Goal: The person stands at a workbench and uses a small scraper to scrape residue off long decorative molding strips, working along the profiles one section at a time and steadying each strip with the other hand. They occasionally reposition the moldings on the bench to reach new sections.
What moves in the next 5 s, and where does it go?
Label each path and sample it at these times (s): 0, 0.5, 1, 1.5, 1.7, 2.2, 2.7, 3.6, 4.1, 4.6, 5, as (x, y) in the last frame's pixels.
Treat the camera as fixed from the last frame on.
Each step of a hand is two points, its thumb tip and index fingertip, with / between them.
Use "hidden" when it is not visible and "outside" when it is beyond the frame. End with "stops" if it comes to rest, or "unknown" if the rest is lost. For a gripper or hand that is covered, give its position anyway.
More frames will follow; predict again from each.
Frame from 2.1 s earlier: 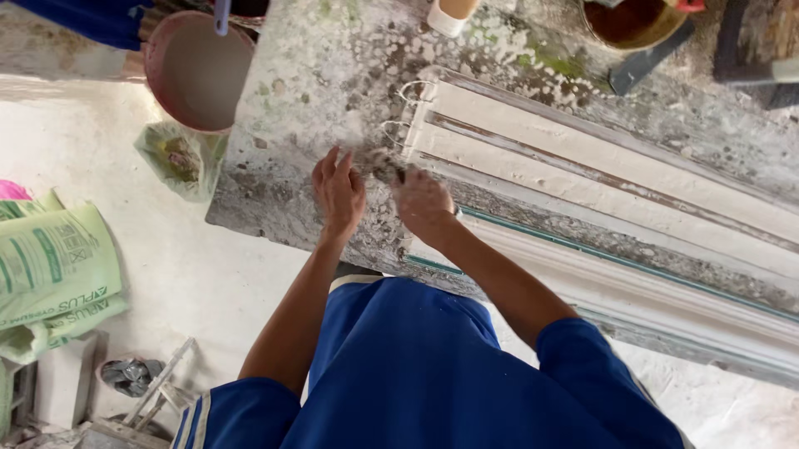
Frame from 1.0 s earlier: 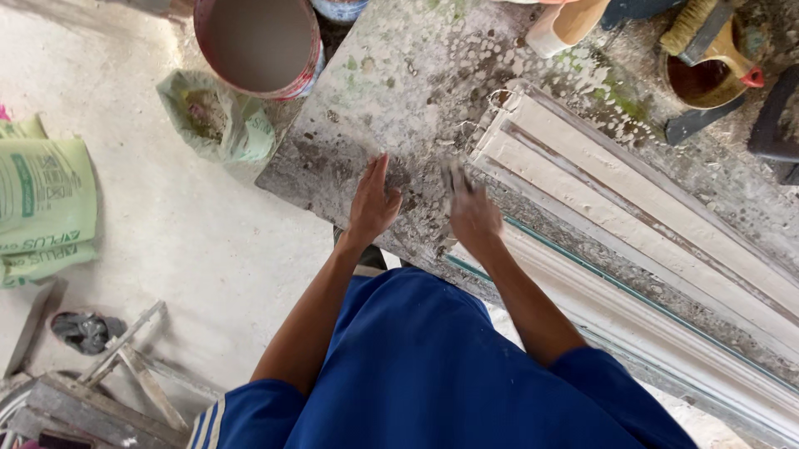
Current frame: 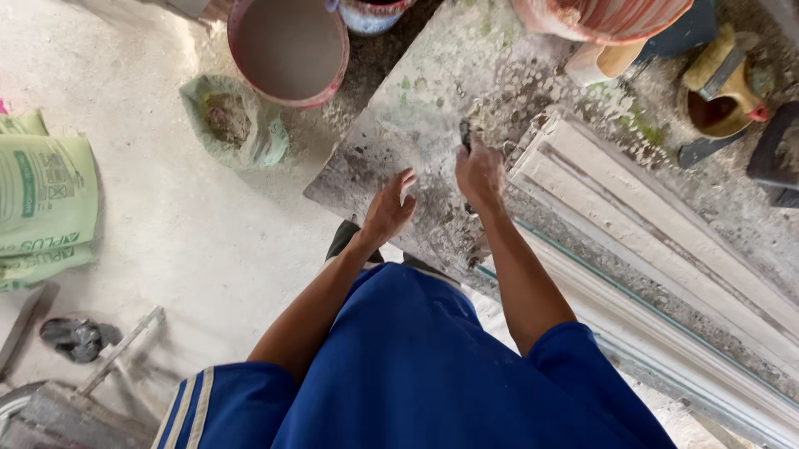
small metal scraper with dark handle: (467, 140) (489, 147) (336, 164) (360, 136) (389, 140) (313, 182) (426, 231) (558, 274) (594, 288) (673, 346) (621, 307)
left hand: (408, 198)/(406, 168) (387, 181)/(386, 158) (291, 160)/(284, 154) (313, 152)/(322, 148) (316, 152)/(327, 152) (275, 163)/(292, 158) (294, 172)/(263, 154) (417, 185)/(418, 167) (507, 223)/(510, 200) (555, 248)/(549, 190) (557, 239)/(547, 186)
right hand: (462, 145)/(477, 131) (479, 145)/(496, 134) (342, 168)/(364, 137) (384, 155)/(365, 134) (401, 138)/(411, 133) (330, 183)/(337, 186) (429, 245)/(440, 231) (571, 269)/(572, 265) (611, 292)/(597, 280) (682, 349)/(670, 340) (628, 309)/(622, 306)

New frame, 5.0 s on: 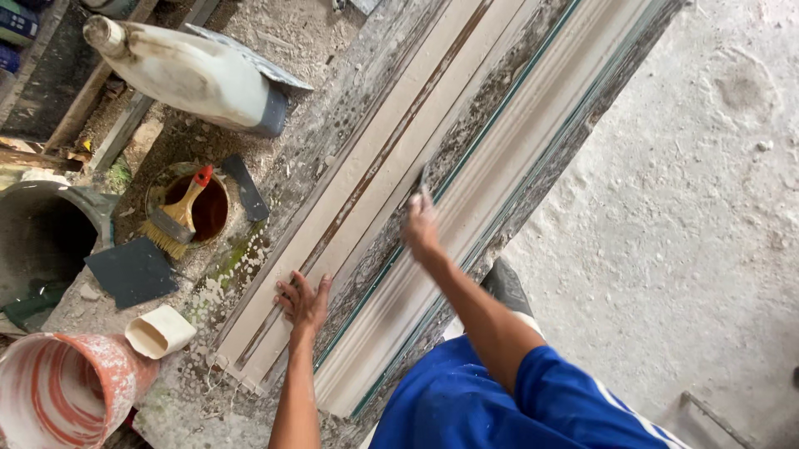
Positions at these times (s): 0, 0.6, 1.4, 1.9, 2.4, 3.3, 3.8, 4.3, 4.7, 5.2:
small metal scraper with dark handle: (419, 190) outside outside outside outside outside outside outside outside outside
left hand: (330, 276)/(292, 271) (436, 154)/(379, 142) (424, 151)/(368, 148) (518, 28)/(464, 28) (511, 32)/(460, 31) outside outside outside outside outside
right hand: (414, 192)/(426, 179) outside outside outside outside outside outside outside outside outside

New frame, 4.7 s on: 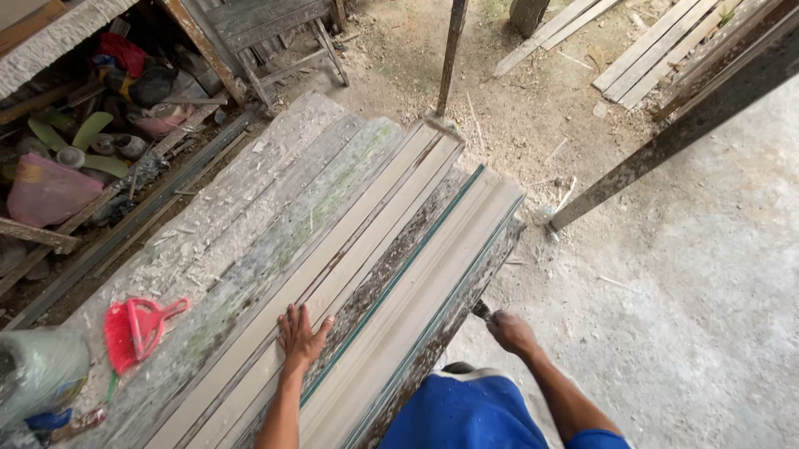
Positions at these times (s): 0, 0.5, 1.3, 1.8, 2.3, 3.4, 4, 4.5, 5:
small metal scraper with dark handle: (486, 313) (528, 329) (443, 218) (456, 153) (437, 202) (465, 282) (528, 213) (494, 247) (562, 188)
left hand: (334, 320)/(302, 303) (332, 362)/(318, 350) (360, 333)/(342, 327) (371, 376)/(355, 376) (385, 383)/(373, 383) (412, 364)/(398, 362) (443, 324)/(434, 315) (444, 318)/(436, 311) (450, 310)/(443, 303)
right hand: (486, 324)/(495, 323) (520, 329)/(518, 334) (448, 195)/(443, 200) (460, 159)/(450, 150) (450, 193)/(435, 206) (471, 284)/(465, 278) (542, 207)/(522, 209) (504, 246)/(490, 250) (562, 178)/(546, 181)

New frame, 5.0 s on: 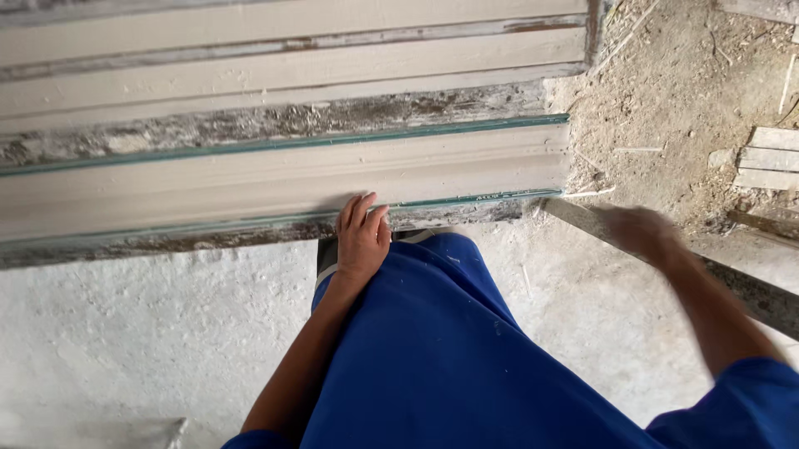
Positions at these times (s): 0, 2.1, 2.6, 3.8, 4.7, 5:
small metal scraper with dark handle: (602, 217) (521, 206) (496, 197) (550, 197) (518, 200) (554, 182)
left hand: (384, 221)/(384, 209) (373, 216)/(365, 152) (374, 216)/(363, 152) (356, 210)/(343, 142) (432, 215)/(429, 201) (424, 215)/(419, 198)
right hand: (614, 212)/(600, 194) (555, 193)/(533, 192) (499, 184)/(524, 188) (589, 181)/(570, 178) (527, 212)/(518, 189) (558, 195)/(548, 177)

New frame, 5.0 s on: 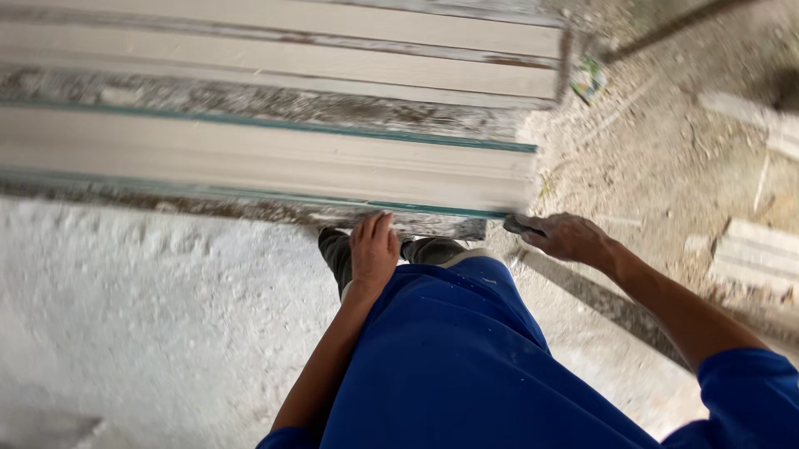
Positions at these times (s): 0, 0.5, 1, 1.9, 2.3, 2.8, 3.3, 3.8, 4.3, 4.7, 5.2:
small metal scraper with dark handle: (522, 226) (390, 192) (277, 169) (7, 138) outside outside outside outside outside outside outside
left hand: (392, 231)/(390, 214) (352, 218)/(339, 195) (258, 199)/(227, 175) (11, 166)/outside outside outside outside outside outside outside outside
right hand: (523, 238)/(517, 220) (380, 203)/(387, 190) (234, 178)/(250, 169) outside outside outside outside outside outside outside outside

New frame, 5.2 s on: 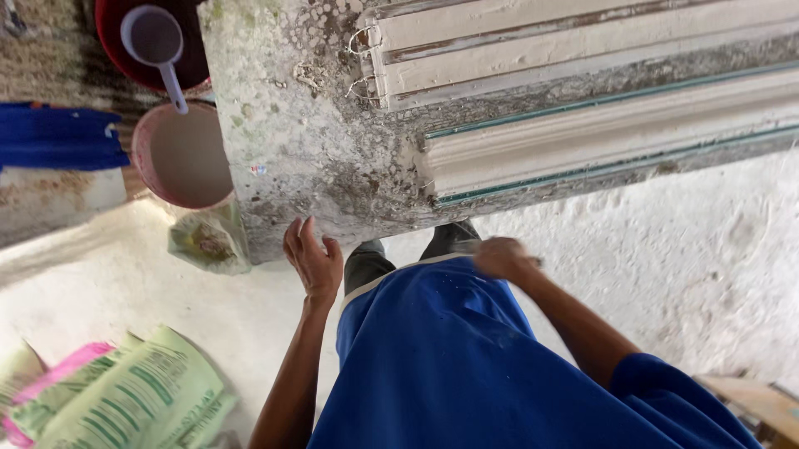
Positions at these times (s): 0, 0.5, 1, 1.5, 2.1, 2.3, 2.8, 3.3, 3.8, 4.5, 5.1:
small metal scraper with dark handle: (474, 248) (482, 240) (443, 205) (627, 182) (453, 206) (546, 187) (764, 150) (663, 161) (731, 150) outside outside
left hand: (326, 239)/(310, 217) (370, 215)/(370, 192) (376, 207)/(382, 183) (401, 204)/(407, 171) (394, 196)/(402, 155) (431, 187)/(439, 145) (576, 182)/(599, 139) (561, 181)/(579, 143) (651, 155)/(659, 111) (784, 132)/(790, 92) (784, 126)/(787, 84)
right hand: (480, 253)/(461, 248) (487, 231)/(490, 217) (446, 199)/(443, 201) (658, 157)/(642, 160) (455, 201)/(460, 199) (552, 177)/(537, 180) (761, 133)/(749, 144) (664, 161)/(648, 159) (743, 137)/(727, 140) outside outside

